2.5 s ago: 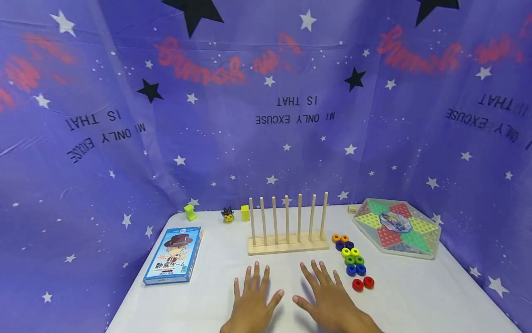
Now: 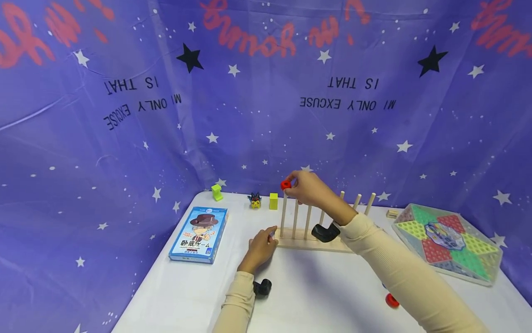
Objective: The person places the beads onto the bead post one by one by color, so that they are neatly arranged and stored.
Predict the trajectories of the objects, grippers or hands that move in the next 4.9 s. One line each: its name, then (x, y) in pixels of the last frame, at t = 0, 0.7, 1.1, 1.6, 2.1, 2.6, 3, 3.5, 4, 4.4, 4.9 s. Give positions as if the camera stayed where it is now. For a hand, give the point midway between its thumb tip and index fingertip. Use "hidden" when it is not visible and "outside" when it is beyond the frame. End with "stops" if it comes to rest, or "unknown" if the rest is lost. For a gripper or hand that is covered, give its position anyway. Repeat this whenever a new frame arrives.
red bead: (286, 185) (282, 233) stops
red bead: (391, 301) (391, 301) (391, 301) (392, 289) (341, 199) (284, 184) (284, 190) (283, 227) stops
blue bead: (399, 282) (399, 282) (399, 282) (399, 282) (399, 282) (399, 282) (399, 282) (399, 282) (399, 282) (401, 280) (412, 231)
right hand: (283, 190) (365, 200) (400, 295) (391, 291) (343, 201) (284, 184) (286, 185) (381, 184) (407, 276) (400, 279) (413, 230)

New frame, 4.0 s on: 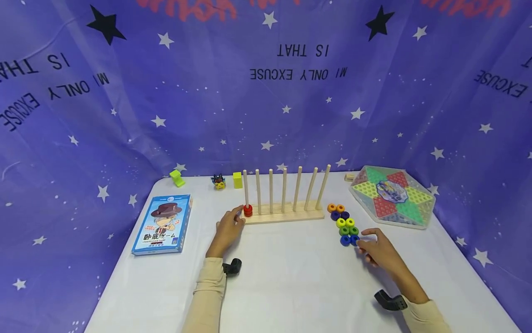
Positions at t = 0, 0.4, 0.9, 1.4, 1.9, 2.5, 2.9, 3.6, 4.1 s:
blue bead: (355, 240) (356, 240) (364, 198) (279, 156) (258, 167) (259, 210) stops
right hand: (360, 238) (355, 241) (363, 199) (277, 160) (255, 169) (257, 167) (304, 174) (344, 234) (344, 238)

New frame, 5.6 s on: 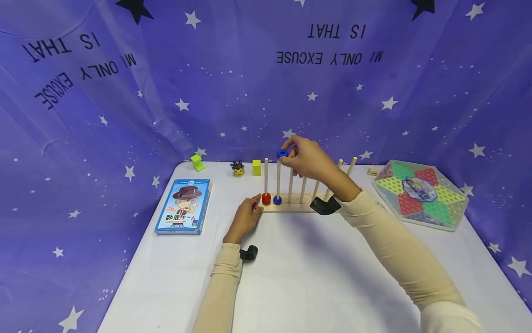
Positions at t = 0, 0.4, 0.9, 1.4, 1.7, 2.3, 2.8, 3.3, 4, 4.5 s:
blue bead: (283, 154) (280, 155) (278, 163) (278, 198) stops
green bead: (375, 227) (375, 227) (375, 227) (375, 227) (375, 227) (375, 227) (385, 210) (356, 147) (295, 156) (289, 202)
right hand: (280, 155) (278, 158) (276, 157) (339, 157) (375, 192) (374, 231) (383, 210) (352, 150) (292, 160) (292, 159)

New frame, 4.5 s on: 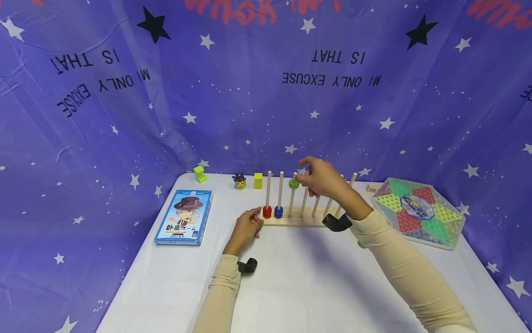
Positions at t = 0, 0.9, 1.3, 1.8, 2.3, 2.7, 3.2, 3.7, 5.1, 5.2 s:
green bead: (362, 244) (362, 244) (364, 242) (363, 242) (371, 206) (346, 164) (301, 168) (296, 171) (291, 210) (291, 210)
right hand: (295, 172) (375, 228) (367, 243) (365, 243) (372, 209) (346, 167) (301, 171) (297, 174) (376, 235) (375, 237)

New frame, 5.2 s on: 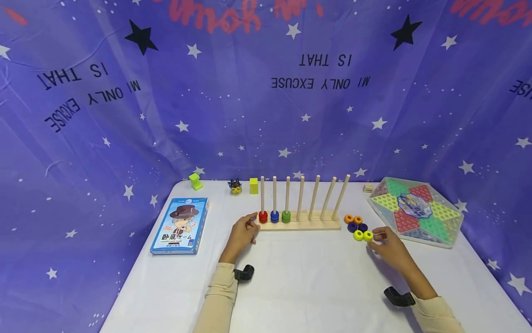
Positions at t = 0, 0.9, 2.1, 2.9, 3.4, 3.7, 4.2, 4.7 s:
yellow bead: (368, 236) (370, 234) (306, 172) (297, 218) stops
right hand: (371, 238) (372, 234) (305, 175) (309, 169) (361, 196) (361, 227) (356, 236) (357, 229)

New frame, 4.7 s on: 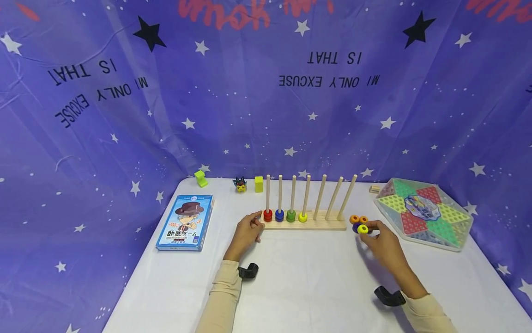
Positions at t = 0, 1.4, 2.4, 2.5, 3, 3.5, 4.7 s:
yellow bead: (363, 229) (312, 170) (303, 214) stops
dark purple bead: (368, 228) (368, 228) (368, 228) (368, 228) (368, 228) (368, 228) (345, 168)
right hand: (363, 230) (311, 172) (351, 171) (362, 178) (372, 225) (368, 229) (346, 169)

